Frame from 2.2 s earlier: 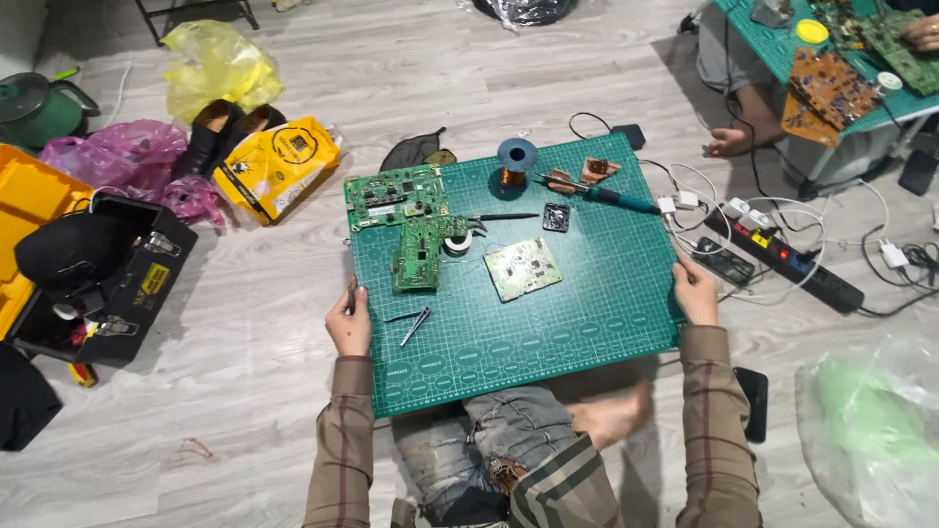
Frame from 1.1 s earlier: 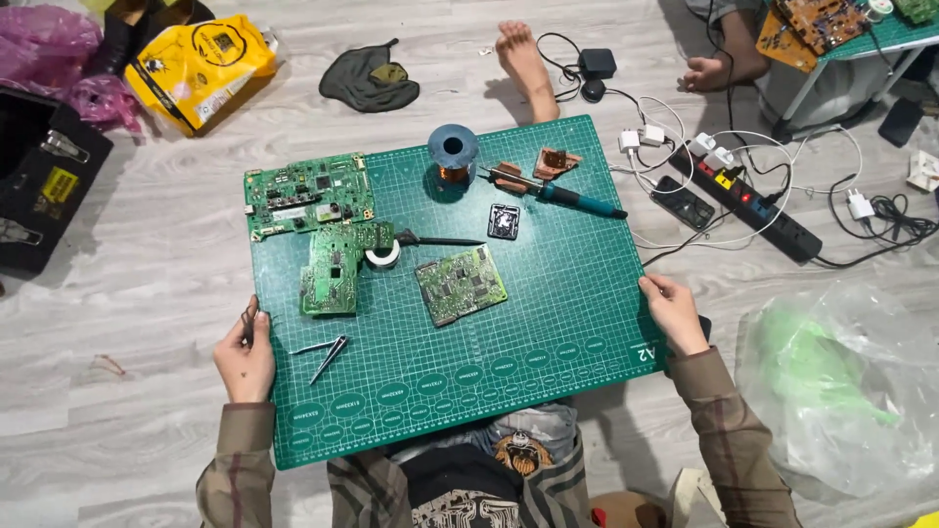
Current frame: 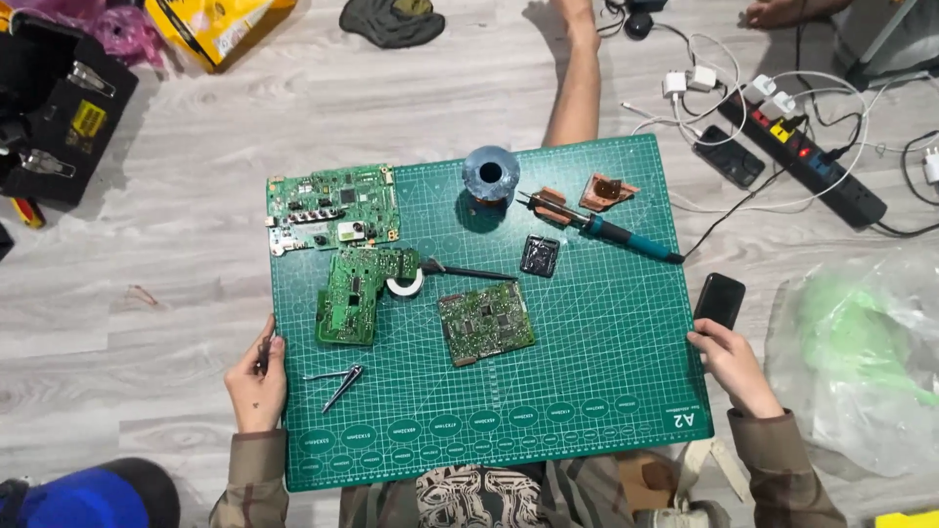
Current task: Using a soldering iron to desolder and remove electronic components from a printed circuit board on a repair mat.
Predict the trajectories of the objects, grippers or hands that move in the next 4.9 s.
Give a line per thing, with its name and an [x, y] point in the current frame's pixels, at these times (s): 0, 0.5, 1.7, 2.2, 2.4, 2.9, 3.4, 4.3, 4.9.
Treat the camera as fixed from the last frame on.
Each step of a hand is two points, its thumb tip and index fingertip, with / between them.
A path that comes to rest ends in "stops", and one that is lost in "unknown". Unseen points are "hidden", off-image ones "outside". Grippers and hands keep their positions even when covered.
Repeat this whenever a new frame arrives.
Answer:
green cutting mat lap table: [481, 308] [467, 316] [467, 316] [481, 328] [483, 330] [480, 335] [473, 334] [455, 318] [455, 318]
teal soldering iron: [605, 229] [605, 229] [605, 229] [605, 229] [605, 229] [605, 229] [605, 229] [595, 232] [635, 232]
curved metal tweezers: [266, 352] hidden hidden [238, 459] [242, 452] [236, 461] [238, 453] [416, 311] [415, 320]
left hand: [279, 343]/[272, 324] [300, 470]/[280, 483] [258, 507]/[256, 508] [278, 435]/[270, 430] [287, 436]/[278, 430] [286, 458]/[277, 447] [269, 461]/[265, 454] [416, 309]/[413, 301] [403, 322]/[405, 311]
right hand: [695, 337]/[685, 331] [687, 428]/[702, 431] [730, 435]/[736, 427] [715, 409]/[727, 385] [713, 411]/[725, 386] [715, 414]/[723, 375] [710, 418]/[708, 385] [604, 254]/[610, 236] [638, 250]/[641, 233]

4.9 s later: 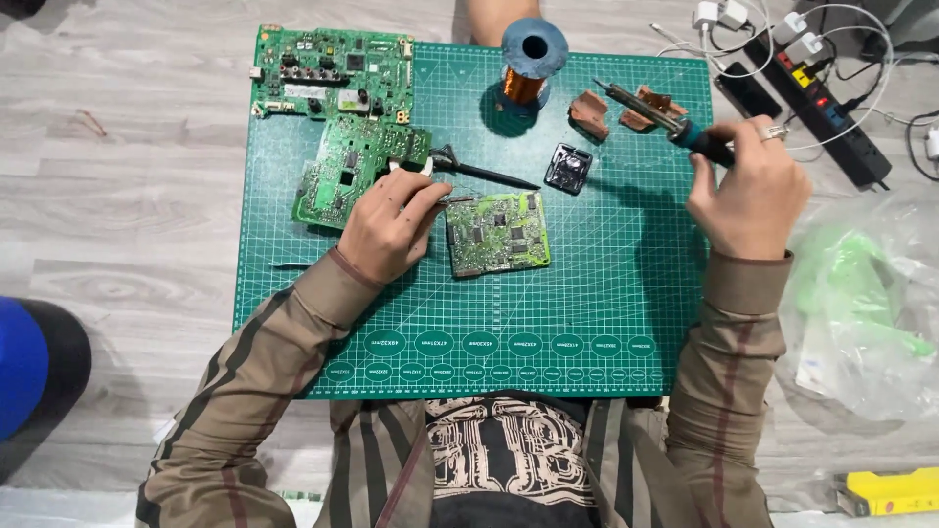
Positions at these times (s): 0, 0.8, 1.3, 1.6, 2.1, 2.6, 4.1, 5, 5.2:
teal soldering iron: [698, 141] [659, 174] [672, 152] [667, 154] [664, 143] [666, 168] [676, 180] [653, 188] [652, 193]
curved metal tweezers: [453, 199] [427, 191] [422, 197] [424, 197] [429, 207] [432, 223] [438, 230] [451, 220] [457, 218]
left hand: [437, 202]/[446, 185] [409, 189]/[413, 173] [407, 195]/[414, 178] [411, 195]/[418, 178] [417, 205]/[422, 192] [422, 220]/[425, 209] [431, 230]/[438, 220] [443, 226]/[446, 216] [447, 222]/[452, 212]
right hand: [700, 161]/[713, 137] [664, 185]/[667, 161] [683, 171]/[687, 126] [675, 171]/[685, 127] [688, 139]/[711, 140] [688, 148]/[682, 163] [687, 150]/[681, 168] [664, 158]/[664, 189] [661, 160]/[661, 188]

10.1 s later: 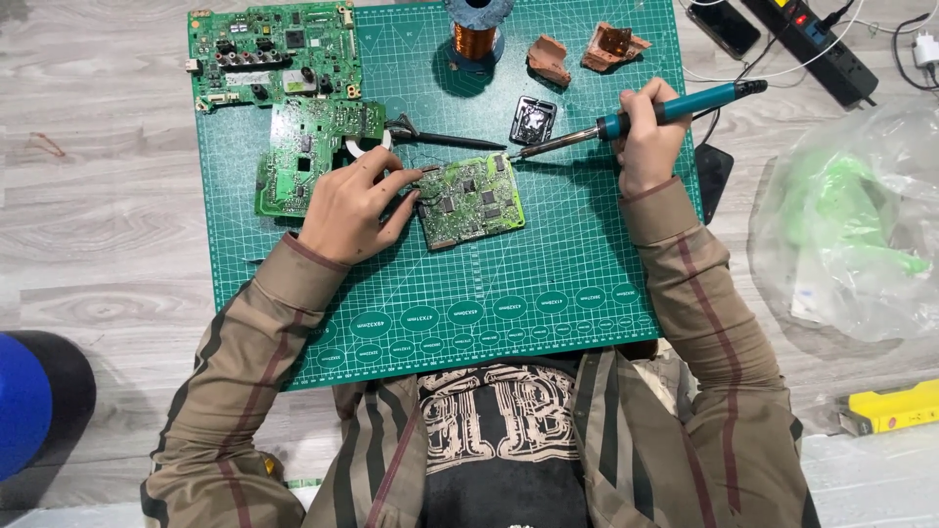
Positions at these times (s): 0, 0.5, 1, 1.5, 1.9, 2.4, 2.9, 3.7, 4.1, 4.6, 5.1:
teal soldering iron: [621, 125] [617, 127] [625, 118] [608, 134] [597, 144] [592, 151] [596, 150] [613, 140] [614, 140] [603, 151] [604, 149]
curved metal tweezers: [424, 172] [425, 171] [424, 171] [445, 181] [448, 182] [447, 181] [446, 179] [430, 184] [428, 186] [440, 183] [439, 185]
left hand: [411, 190]/[416, 171] [411, 191]/[416, 172] [410, 189]/[417, 168] [427, 191]/[442, 164] [434, 182]/[449, 168] [429, 182]/[445, 167] [428, 180]/[439, 169] [417, 178]/[436, 161] [413, 183]/[439, 170] stops
right hand: [628, 93]/[640, 116] [626, 94]/[637, 118] [638, 80]/[632, 108] [621, 97]/[611, 122] [608, 106]/[599, 132] [600, 118]/[593, 139] [604, 115]/[599, 137] [629, 99]/[619, 126] [632, 100]/[624, 128] [617, 117]/[608, 139] [617, 115]/[609, 137]

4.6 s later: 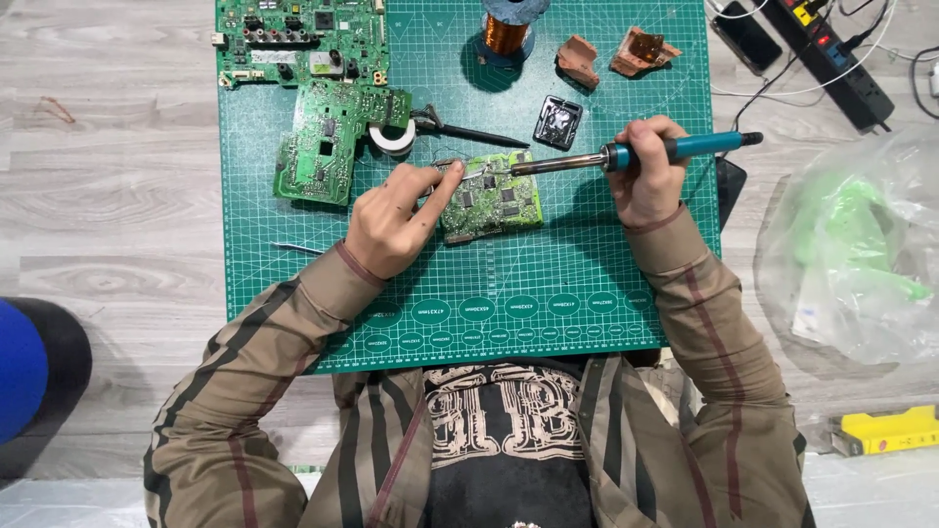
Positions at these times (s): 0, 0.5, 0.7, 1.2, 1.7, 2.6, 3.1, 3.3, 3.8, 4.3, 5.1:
teal soldering iron: [625, 155] [626, 153] [626, 153] [623, 155] [624, 154] [625, 156] [621, 156] [619, 158] [619, 157] [605, 156] [613, 152]
curved metal tweezers: [467, 179] [465, 181] [465, 181] [466, 180] [467, 179] [465, 179] [466, 180] [465, 180] [465, 179] [455, 184] [455, 198]
right hand: [643, 122]/[631, 144] [643, 120]/[631, 142] [641, 121]/[631, 142] [638, 123]/[631, 144] [641, 121]/[631, 141] [642, 121]/[633, 143] [634, 124]/[625, 146] [632, 125]/[623, 147] [632, 124]/[623, 146] [609, 121]/[603, 144] [624, 118]/[621, 141]

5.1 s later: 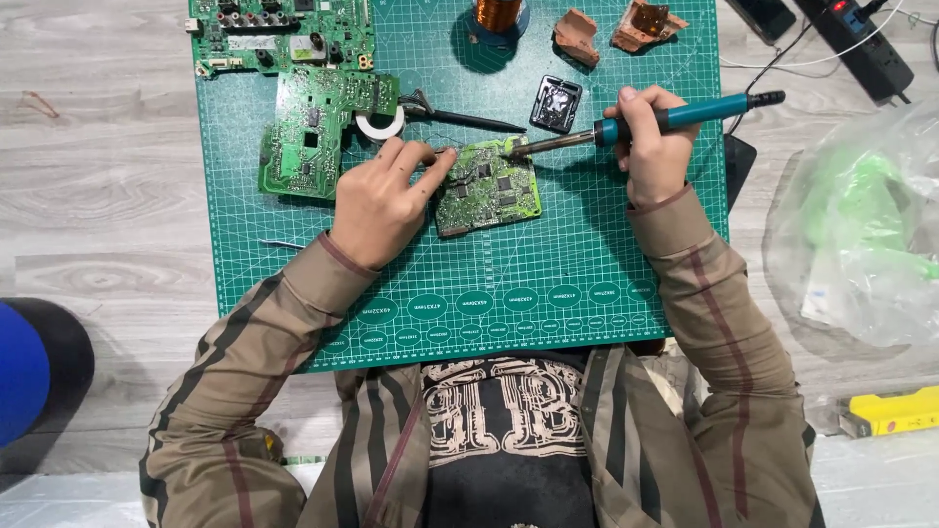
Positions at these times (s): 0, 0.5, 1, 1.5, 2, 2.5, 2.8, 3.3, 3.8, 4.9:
teal soldering iron: [618, 129] [612, 138] [611, 139] [611, 140] [609, 139] [608, 138] [608, 138] [608, 139] [609, 137] [603, 143]
left hand: [423, 165]/[450, 148] [429, 172]/[456, 153] [431, 175]/[457, 155] [432, 175]/[458, 160] [432, 177]/[459, 161] [433, 180]/[457, 162] [434, 181]/[457, 162] [434, 182]/[457, 163] [431, 178]/[454, 158] [440, 189]/[457, 166]
right hand: [629, 92]/[627, 117] [621, 101]/[620, 124] [619, 102]/[619, 124] [617, 102]/[617, 124] [618, 101]/[618, 123] [616, 102]/[616, 123] [617, 100]/[616, 121] [615, 101]/[615, 120] [616, 102]/[617, 119] [606, 108]/[607, 128]

